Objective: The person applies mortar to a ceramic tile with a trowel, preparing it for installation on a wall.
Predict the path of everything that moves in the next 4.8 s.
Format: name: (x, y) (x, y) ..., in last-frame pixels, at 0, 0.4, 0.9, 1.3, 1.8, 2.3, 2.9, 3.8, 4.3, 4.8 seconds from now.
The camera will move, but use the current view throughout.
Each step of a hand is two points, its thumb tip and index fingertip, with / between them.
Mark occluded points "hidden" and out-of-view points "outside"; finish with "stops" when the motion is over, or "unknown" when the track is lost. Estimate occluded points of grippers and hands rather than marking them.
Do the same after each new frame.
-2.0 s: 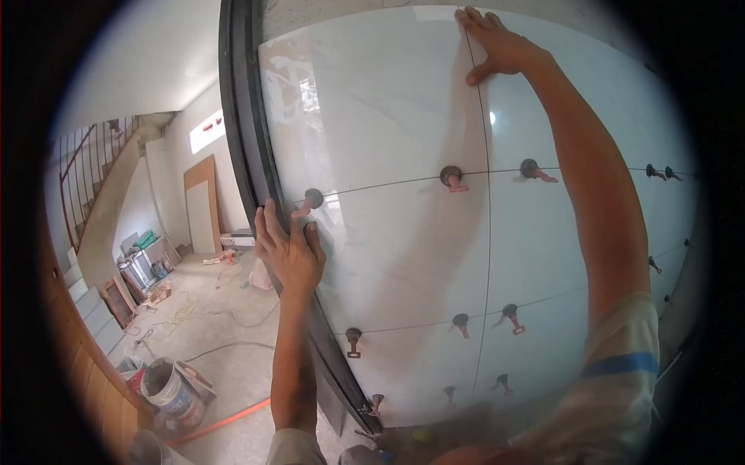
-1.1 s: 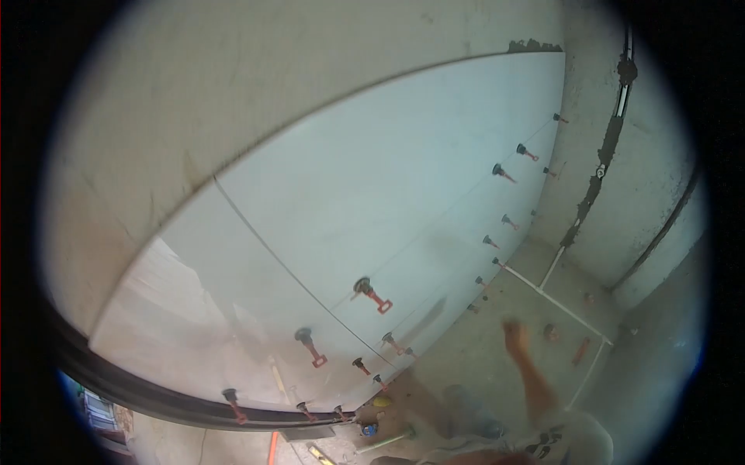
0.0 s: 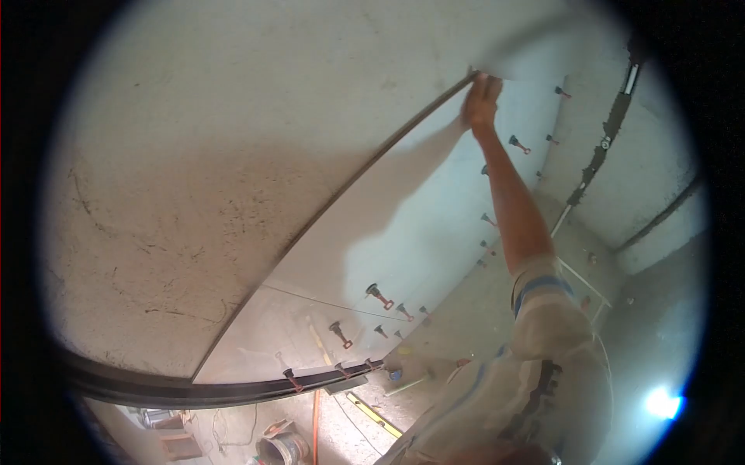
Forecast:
large white ceramic tile with textured gray back: (346, 385) (346, 385) (346, 385) (346, 385) (346, 385) (346, 385) (332, 366) (317, 388) (318, 387) (324, 389)
clear plastic film: hidden hidden hidden hidden hidden hidden hidden (275, 376) (279, 385) (221, 408)
left hand: (378, 433)/(384, 435) (377, 406)/(375, 403) (374, 464)/(376, 463) outside outside (232, 433)/(235, 434) (220, 374)/(222, 377) (275, 375)/(275, 375) (278, 388)/(279, 388) (207, 395)/(210, 398)
right hand: (482, 74)/(498, 71) (476, 304)/(477, 310) (405, 380)/(412, 374) (331, 411)/(332, 401) (311, 383)/(313, 367) (298, 385)/(304, 370) (291, 387)/(293, 377) (275, 400)/(278, 393) (276, 405)/(291, 405) (291, 414)/(305, 416)

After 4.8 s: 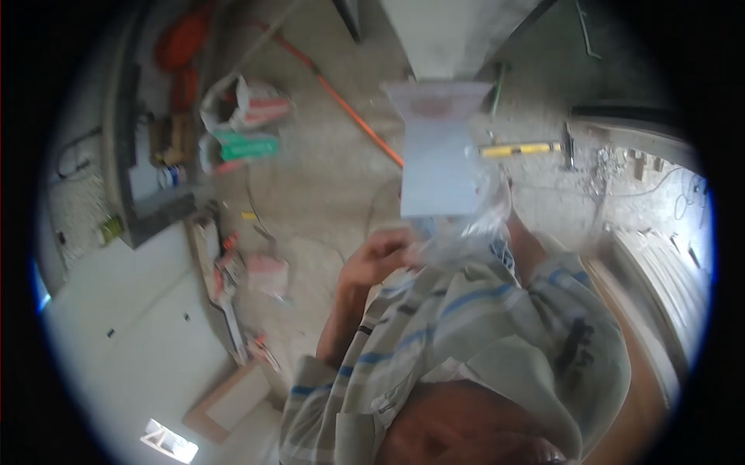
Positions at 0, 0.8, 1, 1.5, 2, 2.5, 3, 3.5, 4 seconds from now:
clear plastic film: (463, 232) (419, 143) (421, 114) (397, 130) (426, 134) (461, 219) (481, 282) (492, 323) hidden
left hand: (411, 259)/(421, 258) (457, 233)/(457, 234) (414, 197)/(411, 197) (478, 188)/(493, 176) (488, 192)/(492, 180) (514, 189)/(538, 163) (482, 222)/(483, 194) (409, 170)/(401, 170) (404, 174)/(398, 173)
right hand: (479, 186)/(489, 174) (471, 144)/(465, 138) (504, 149)/(493, 145) (481, 165)/(471, 154) (498, 144)/(460, 149) (539, 151)/(506, 143) (554, 213)/(544, 213) (523, 348)/(538, 351) (502, 234)/(493, 238)

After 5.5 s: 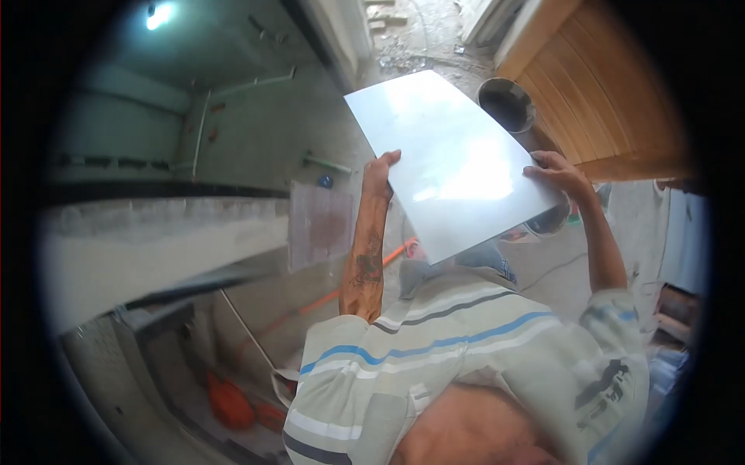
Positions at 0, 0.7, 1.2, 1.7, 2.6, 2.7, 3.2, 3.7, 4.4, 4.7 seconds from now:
large white ceramic tile with textured gray back: (448, 163) (477, 97) (504, 89) (517, 80) (498, 116) (496, 114) (508, 112) stops
left hand: (397, 151)/(405, 153) (488, 96)/(487, 99) (524, 95)/(520, 98) (520, 76)/(509, 86) (462, 98)/(453, 98) (468, 94)/(459, 95) (457, 175)/(451, 180) (367, 251)/(367, 259) (476, 208)/(466, 206) (561, 208)/(555, 205)
right hand: (526, 177)/(523, 169) (506, 116)/(504, 111) (540, 120)/(535, 106) (560, 104)/(559, 99) (544, 126)/(546, 123) (545, 130)/(546, 125) (509, 161)/(512, 158) (513, 204)/(513, 196) (527, 268)/(527, 270) (523, 274)/(526, 281)

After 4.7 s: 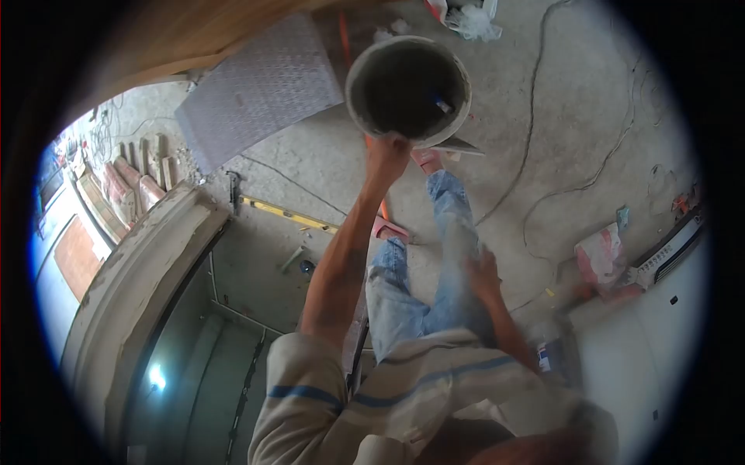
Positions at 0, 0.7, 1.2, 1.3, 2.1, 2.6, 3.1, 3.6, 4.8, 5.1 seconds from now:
blue-handled pointed trowel: (441, 103) (432, 104) (415, 99) (415, 102) (429, 119) (428, 122) (424, 122) (414, 126) stops
left hand: (411, 143)/(403, 143) (433, 96)/(432, 99) (407, 117)/(415, 122) (409, 121)/(416, 126) (408, 144)/(421, 145) (405, 144)/(414, 145) (395, 134)/(412, 128) (386, 132)/(409, 134) (393, 160)/(388, 134) (421, 143)/(408, 126)
right hand: (463, 263)/(481, 248) (457, 235)/(471, 216) (437, 222)/(457, 210) (434, 223)/(455, 214) (436, 135)/(421, 131) (434, 137)/(423, 136) (431, 132)/(420, 133) (420, 133)/(410, 136) (432, 142)/(421, 140) (422, 149)/(412, 141)

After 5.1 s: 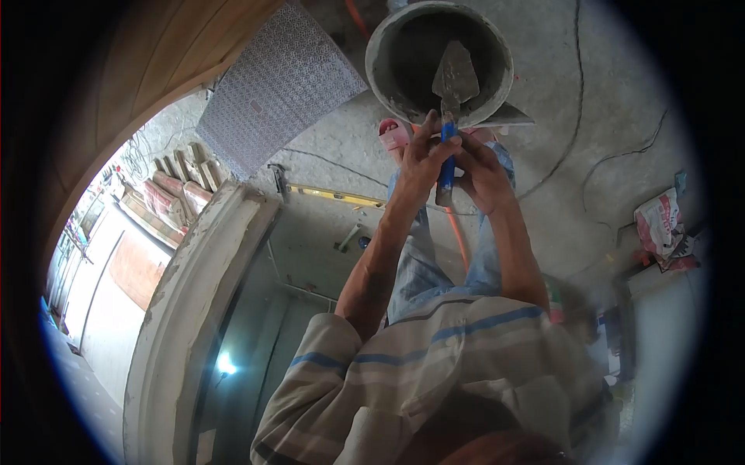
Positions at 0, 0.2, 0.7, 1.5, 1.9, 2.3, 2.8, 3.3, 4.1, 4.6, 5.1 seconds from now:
blue-handled pointed trowel: (449, 119) (448, 126) (447, 129) (458, 130) (479, 121) (484, 118) (447, 113) (413, 109) (464, 101) (410, 56) (478, 103)
left hand: (456, 141)/(439, 115) (458, 148)/(453, 120) (453, 148)/(453, 120) (458, 143)/(460, 112) (419, 104)/(414, 66) (387, 140)/(398, 103) (416, 134)/(420, 135) (411, 136)/(393, 128) (466, 117)/(453, 121) (417, 77)/(411, 75) (485, 92)/(488, 98)
right hand: (458, 148)/(446, 135) (456, 158)/(444, 143) (450, 162)/(442, 147) (455, 156)/(460, 149) (484, 146)/(479, 133) (486, 142)/(480, 131) (451, 142)/(440, 130) (485, 212)/(493, 196) (502, 222)/(518, 205) (499, 216)/(513, 199) (499, 215)/(512, 200)

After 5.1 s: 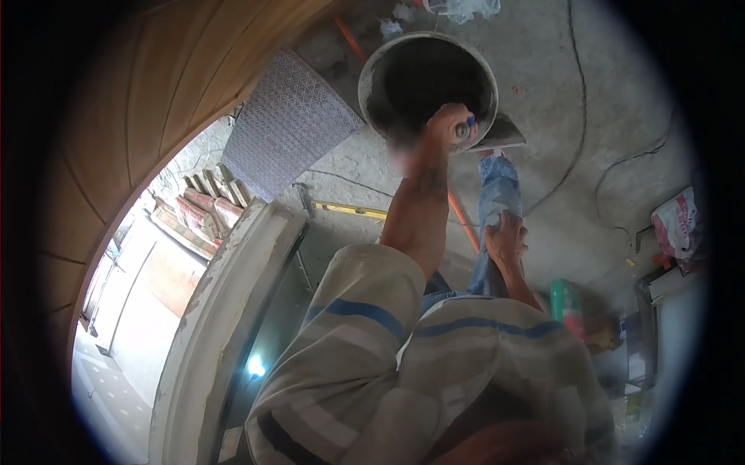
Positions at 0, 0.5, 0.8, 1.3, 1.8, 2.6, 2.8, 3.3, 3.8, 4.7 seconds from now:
blue-handled pointed trowel: (464, 126) (440, 64) (452, 125) (438, 72) (407, 76) (447, 54) (440, 98) (409, 59) (401, 89) (435, 91)
left hand: (470, 114)/(474, 119) (452, 87)/(448, 85) (450, 145)/(448, 145) (440, 82)/(441, 82) (416, 74)/(418, 83) (456, 70)/(453, 68) (443, 106)/(442, 106) (411, 73)/(410, 76) (394, 96)/(393, 97) (435, 99)/(429, 90)
right hand: (491, 229)/(505, 214) (488, 231)/(504, 216) (485, 231)/(501, 217) (482, 232)/(498, 217) (488, 233)/(502, 219) (488, 231)/(503, 217) (488, 237)/(502, 222) (491, 234)/(504, 219) (491, 232)/(504, 216) (464, 230)/(481, 217)

